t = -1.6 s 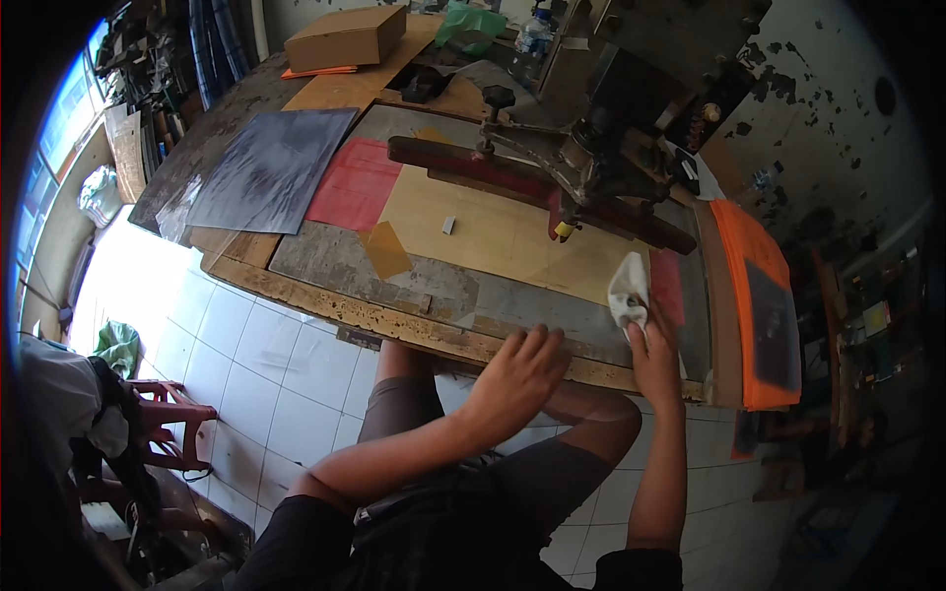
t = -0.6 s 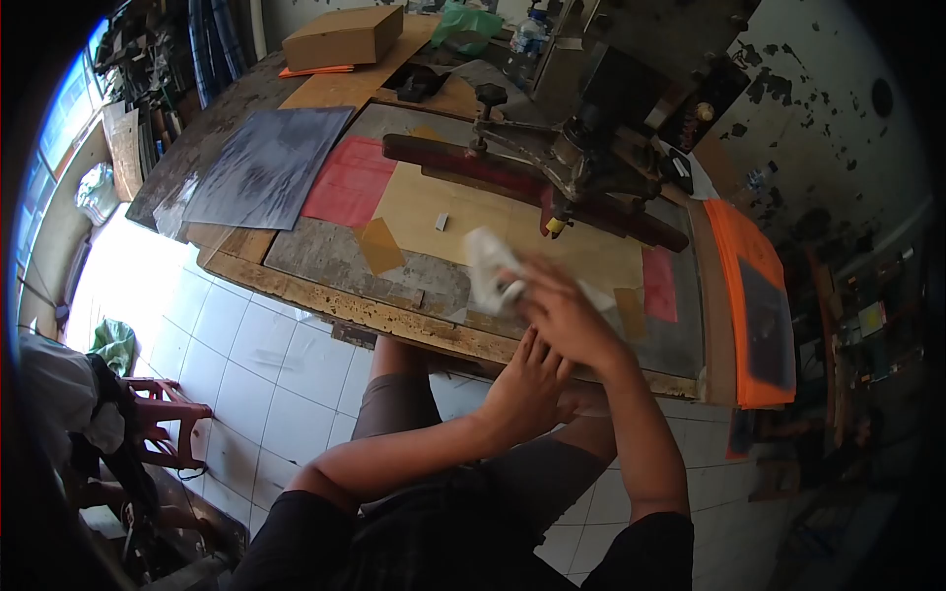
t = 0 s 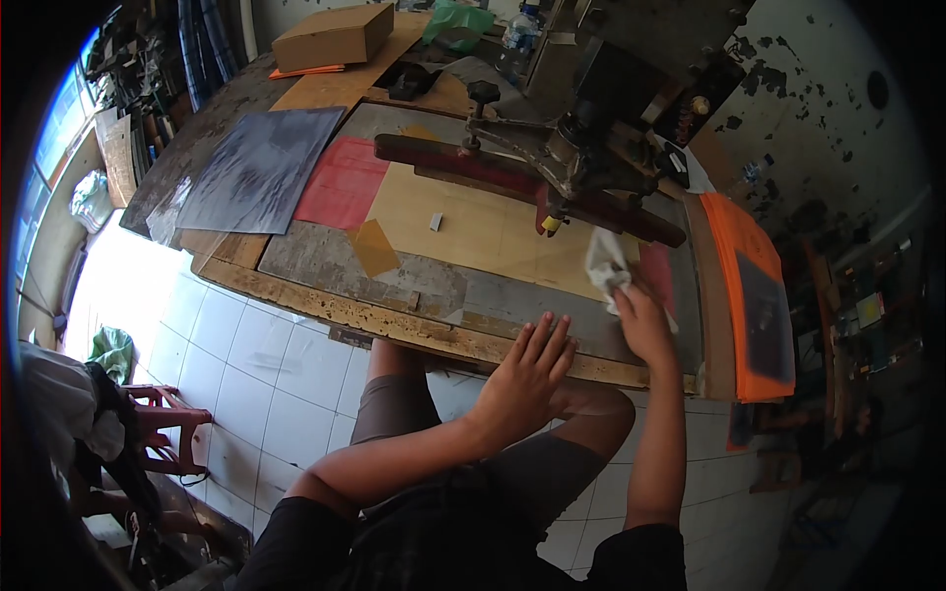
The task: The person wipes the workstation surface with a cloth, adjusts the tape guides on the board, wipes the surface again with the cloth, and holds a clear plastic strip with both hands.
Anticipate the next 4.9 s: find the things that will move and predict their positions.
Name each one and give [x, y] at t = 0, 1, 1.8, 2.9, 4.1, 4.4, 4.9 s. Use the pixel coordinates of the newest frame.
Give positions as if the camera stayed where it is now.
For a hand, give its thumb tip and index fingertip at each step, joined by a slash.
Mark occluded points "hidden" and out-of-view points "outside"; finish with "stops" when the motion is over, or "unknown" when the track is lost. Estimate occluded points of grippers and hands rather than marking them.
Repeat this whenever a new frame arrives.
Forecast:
white cloth: [609, 267] [604, 289] [645, 357] [630, 270] [537, 364] [645, 353] [641, 273]
clear plastic sheet: [535, 349] [549, 337] [551, 338] [549, 316] [539, 328] stops
left hand: [571, 401]/[567, 341] [543, 336]/[542, 290] [561, 399]/[544, 341] [510, 338]/[499, 279] [497, 303]/[489, 248] stops
right hand: [614, 296]/[610, 282] [616, 310]/[613, 284] [653, 382]/[661, 353] [626, 280]/[633, 265] [531, 402]/[530, 359] [640, 374]/[650, 346] [644, 281]/[643, 273]

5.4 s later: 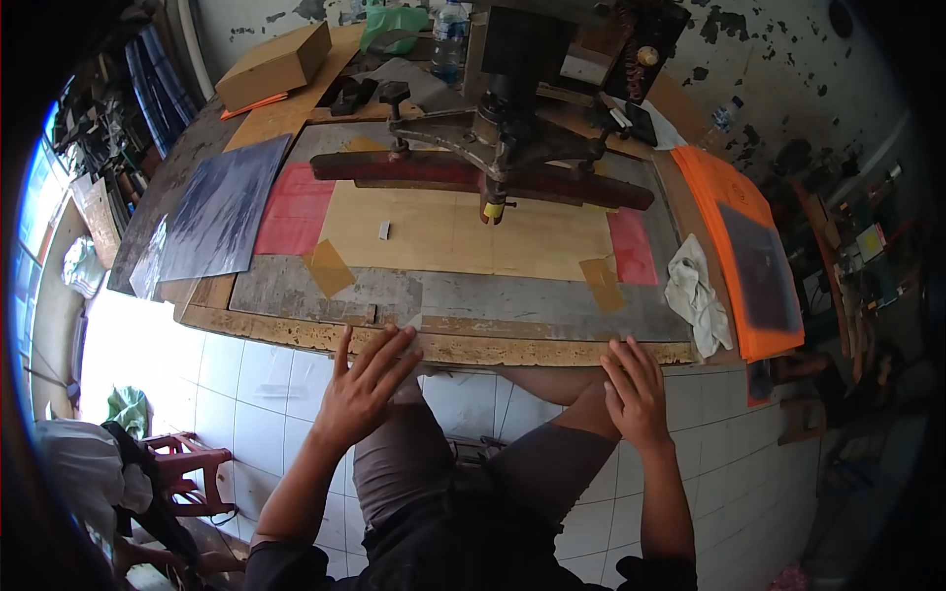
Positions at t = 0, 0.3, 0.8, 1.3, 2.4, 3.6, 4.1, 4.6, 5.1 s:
white cloth: [696, 295] [696, 295] [696, 295] [687, 273] [538, 237] [570, 302] [465, 348] [625, 328] [602, 261]
clear plastic sheet: [510, 337] [520, 426] [514, 296] [503, 305] [497, 308] stops
left hand: [406, 389]/[413, 355] [370, 434]/[356, 431] [419, 271]/[421, 256] [433, 335]/[425, 298] [450, 346]/[443, 297] [459, 329]/[448, 270] [436, 280]/[446, 253] [449, 311]/[449, 253] [449, 313]/[449, 253]
right hand: [612, 382]/[603, 359] [712, 403]/[708, 391] [613, 267]/[613, 254] [684, 289]/[691, 272] [544, 261]/[536, 235] [569, 325]/[566, 287] [451, 373]/[424, 335] [624, 350]/[619, 318] [594, 284]/[589, 257]

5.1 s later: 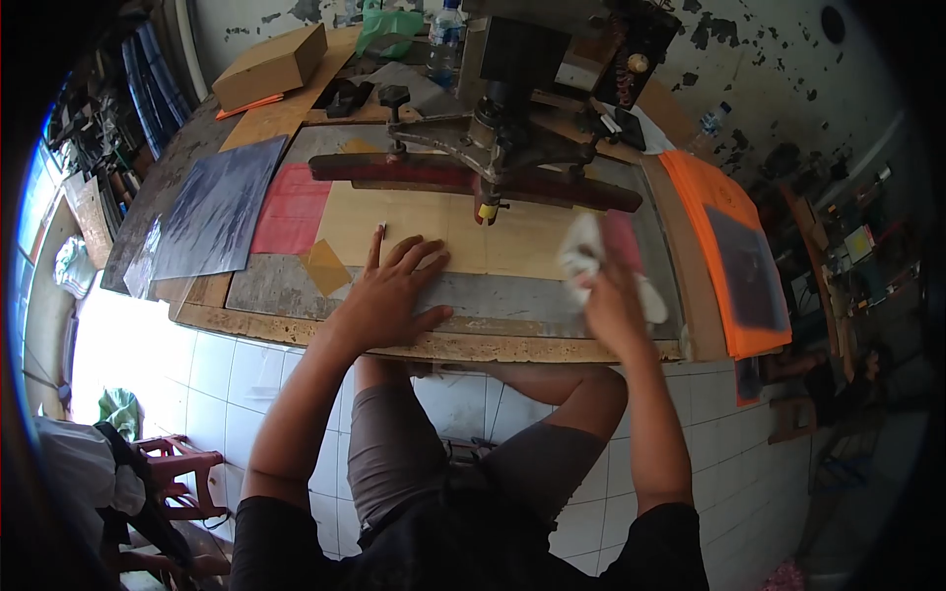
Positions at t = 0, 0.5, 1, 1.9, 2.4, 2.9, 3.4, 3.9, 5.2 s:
white cloth: [591, 262] [688, 279] [700, 292] stops
left hand: [444, 311]/[444, 253] [445, 317]/[443, 259] [476, 444]/[458, 406] [398, 271]/[394, 239] [403, 273]/[396, 233] [400, 274]/[394, 235] [402, 275]/[394, 241] [403, 274]/[393, 239] [384, 268]/[392, 235]
right hand: [584, 283]/[579, 258] [687, 287]/[690, 268] [558, 363]/[566, 320] [558, 280]/[553, 254] [566, 289]/[565, 262] stops

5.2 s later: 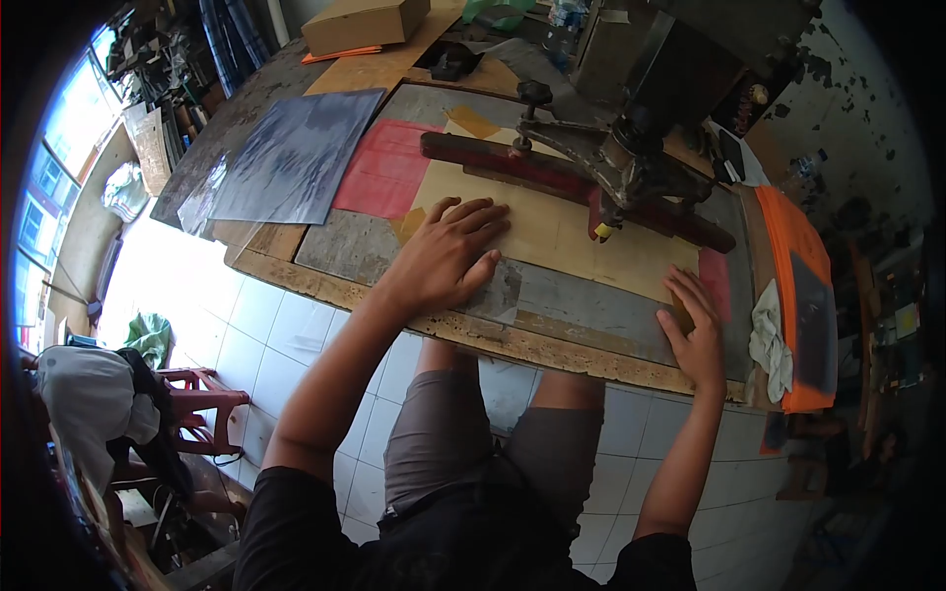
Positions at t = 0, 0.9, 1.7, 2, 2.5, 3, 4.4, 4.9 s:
clear plastic sheet: [573, 318] [576, 308] [575, 305] [577, 311] [578, 293] stops
left hand: [492, 258]/[502, 222] [495, 257]/[506, 219] [501, 251]/[508, 217] [494, 256]/[501, 222] [458, 275]/[456, 256] [453, 271]/[452, 258] stops
right hand: [661, 314]/[668, 281] [662, 312]/[670, 279] [661, 311]/[671, 277] [662, 316]/[672, 284] [692, 329]/[693, 322] [711, 336]/[704, 350] [710, 331]/[706, 359] [708, 331]/[707, 357]

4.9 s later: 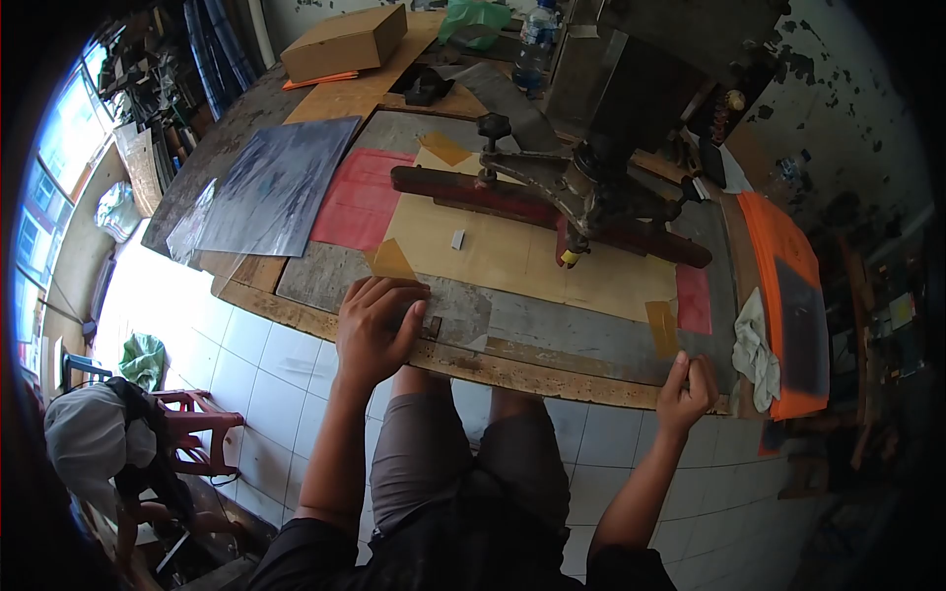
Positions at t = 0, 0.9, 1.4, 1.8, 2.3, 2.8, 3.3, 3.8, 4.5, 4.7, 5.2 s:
clear plastic sheet: [544, 325] [541, 310] [541, 295] [543, 297] [543, 302] [544, 307] [544, 307] [542, 312] stops
left hand: [422, 302]/[421, 297] [448, 244]/[443, 219] [467, 218]/[472, 191] [471, 221]/[473, 198] [477, 230]/[481, 210] [486, 251]/[497, 235] [479, 243]/[479, 234] [491, 267]/[488, 256] [492, 260]/[495, 240] stops
right hand: [684, 350]/[684, 376] [636, 272]/[653, 250] [641, 251]/[646, 242] [646, 252]/[651, 249] [645, 267]/[643, 252] [624, 284]/[616, 258] [651, 280]/[651, 266] [623, 292]/[627, 285] [625, 285]/[627, 269] stops

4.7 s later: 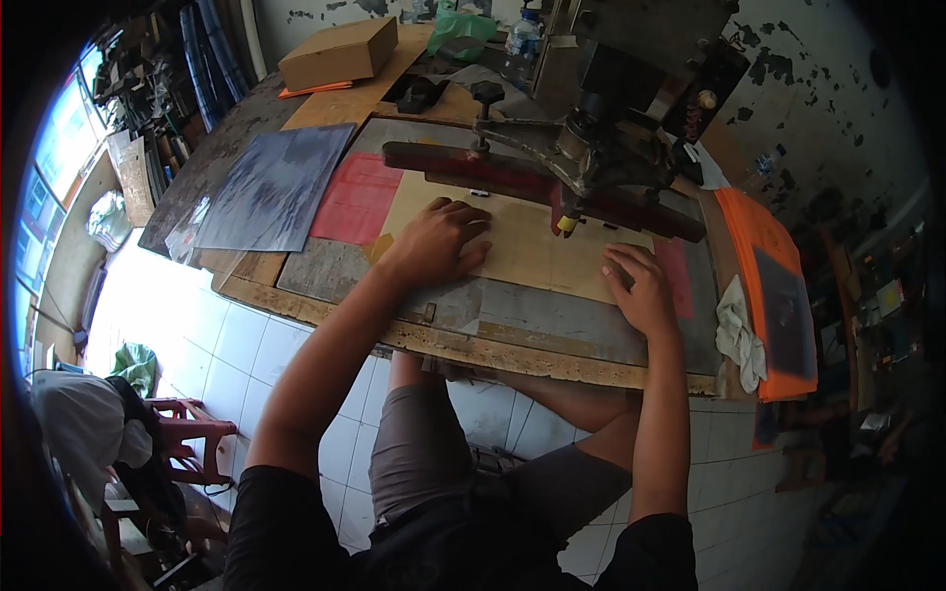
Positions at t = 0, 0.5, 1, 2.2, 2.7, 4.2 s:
left hand: [482, 247]/[486, 227] [482, 245]/[484, 227] [481, 245]/[484, 224] [479, 248]/[484, 222] [476, 254]/[482, 225] [452, 296]/[453, 272]
right hand: [608, 270]/[609, 253] [608, 270]/[608, 252] [609, 269]/[609, 251] [613, 269]/[619, 247] [619, 270]/[624, 249] [625, 321]/[630, 300]

